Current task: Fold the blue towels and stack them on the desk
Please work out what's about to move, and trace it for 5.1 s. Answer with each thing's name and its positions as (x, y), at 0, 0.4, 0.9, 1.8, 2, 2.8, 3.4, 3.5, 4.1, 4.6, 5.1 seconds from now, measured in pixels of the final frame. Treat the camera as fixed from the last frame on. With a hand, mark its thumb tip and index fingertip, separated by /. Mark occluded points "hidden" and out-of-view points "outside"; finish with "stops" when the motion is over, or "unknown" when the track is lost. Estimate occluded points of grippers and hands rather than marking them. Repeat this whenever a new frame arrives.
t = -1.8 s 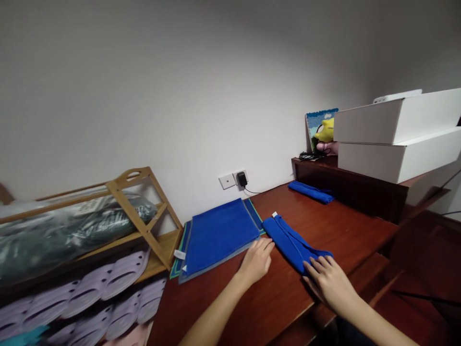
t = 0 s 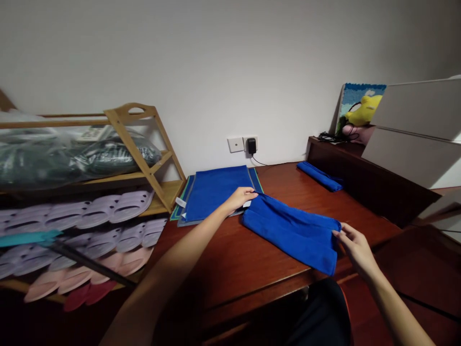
blue towel: (292, 232) (301, 229) (331, 227) (307, 229) (299, 233) (264, 249) (259, 256) (256, 256) (248, 257) (251, 247) (253, 244)
left hand: (261, 195)/(259, 198) (271, 190)/(270, 190) (308, 191)/(310, 190) (263, 189)/(262, 195) (251, 204)/(250, 202) (194, 220)/(195, 217) (179, 229)/(181, 226) (175, 229)/(178, 226) (149, 232)/(153, 230) (167, 217)/(169, 215) (193, 235)/(192, 218)
right hand: (333, 231)/(331, 229) (341, 234)/(339, 226) (365, 242)/(365, 239) (295, 267)/(287, 257) (279, 280)/(267, 269) (183, 340)/(173, 332) (289, 215)/(285, 212) (307, 201)/(306, 197) (319, 192)/(321, 192) (317, 186)/(320, 186) (300, 198)/(300, 190)

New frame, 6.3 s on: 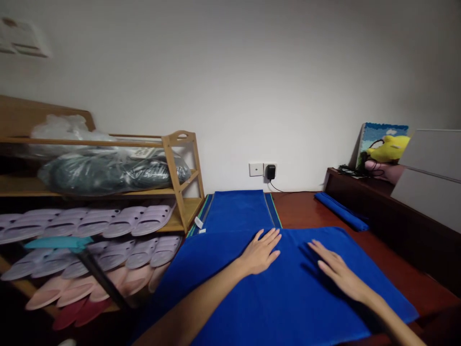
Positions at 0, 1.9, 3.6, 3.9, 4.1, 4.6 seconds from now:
blue towel: (277, 286) (277, 284) (314, 285) (327, 275) (331, 268) (351, 244)
left hand: (279, 256)/(284, 238) (277, 227)/(274, 226) (289, 197)/(290, 196) (286, 183)/(288, 185) (284, 178)/(283, 181) (288, 170)/(284, 167)

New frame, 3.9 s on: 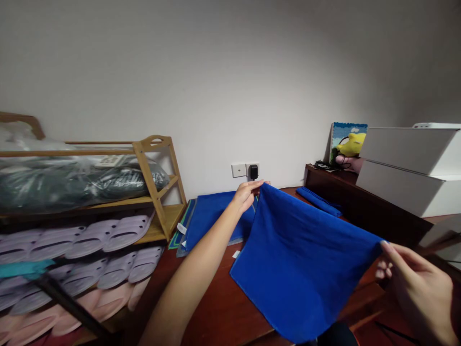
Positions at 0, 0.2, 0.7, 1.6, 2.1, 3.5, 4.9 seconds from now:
blue towel: (303, 258) (305, 251) (318, 227) (322, 219) (319, 241) (301, 270) (303, 268)
left hand: (264, 181)/(267, 183) (263, 177)/(262, 179) (264, 169)/(261, 167) (257, 162)/(255, 166) (238, 156)/(232, 168) (304, 227)/(300, 217) (254, 258)/(253, 250)
right hand: (381, 248)/(380, 246) (380, 226)/(380, 227) (398, 195)/(397, 195) (429, 182)/(432, 184) unknown

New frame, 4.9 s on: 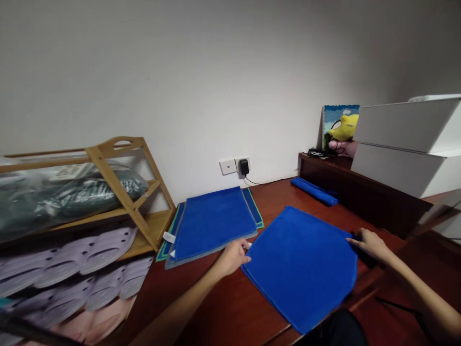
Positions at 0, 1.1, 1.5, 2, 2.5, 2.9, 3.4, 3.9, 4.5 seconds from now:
blue towel: (303, 264) (305, 263) (302, 242) (241, 236) hidden hidden (123, 274) (155, 234) (180, 210)
left hand: (250, 262)/(248, 253) (288, 206)/(284, 203) (271, 185)/(268, 185) (195, 176)/(190, 175) (85, 183)/(86, 183) (32, 208)/(36, 203) (126, 201)/(125, 204) (139, 180)/(133, 187) (153, 168)/(150, 173)
right hand: (347, 238)/(357, 240) (352, 234)/(358, 236) (355, 211)/(355, 209) (321, 177)/(320, 172) (286, 159)/(285, 160) (268, 164)/(268, 164) (246, 174)/(254, 181) (236, 167)/(244, 170) (233, 159)/(239, 160)

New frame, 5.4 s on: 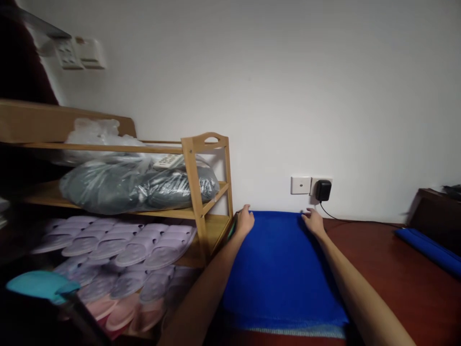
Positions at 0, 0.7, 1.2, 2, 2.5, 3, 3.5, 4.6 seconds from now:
blue towel: (431, 250) (431, 250) (431, 250) (431, 250) (431, 250) outside outside outside
left hand: (253, 213)/(252, 206) (272, 232)/(266, 221) (270, 262)/(266, 241) (268, 294)/(268, 265) (266, 287)/(268, 262) (266, 287)/(268, 261) (267, 286)/(266, 260) (277, 308)/(289, 290)

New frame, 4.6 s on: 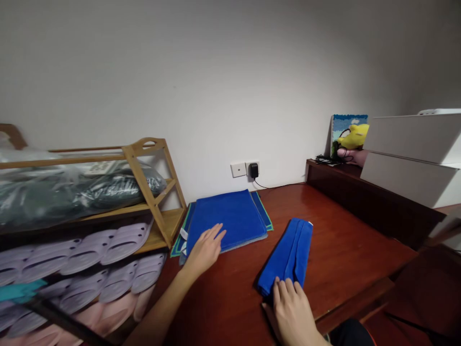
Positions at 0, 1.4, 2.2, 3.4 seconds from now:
blue towel: (288, 255) (275, 285) (286, 282) (284, 294)
left hand: (219, 242)/(228, 232) (262, 270)/(250, 276) (230, 288)/(217, 296) (227, 306)/(229, 276)
right hand: (267, 299)/(273, 281) (306, 307)/(297, 308) (345, 279)/(339, 284) unknown

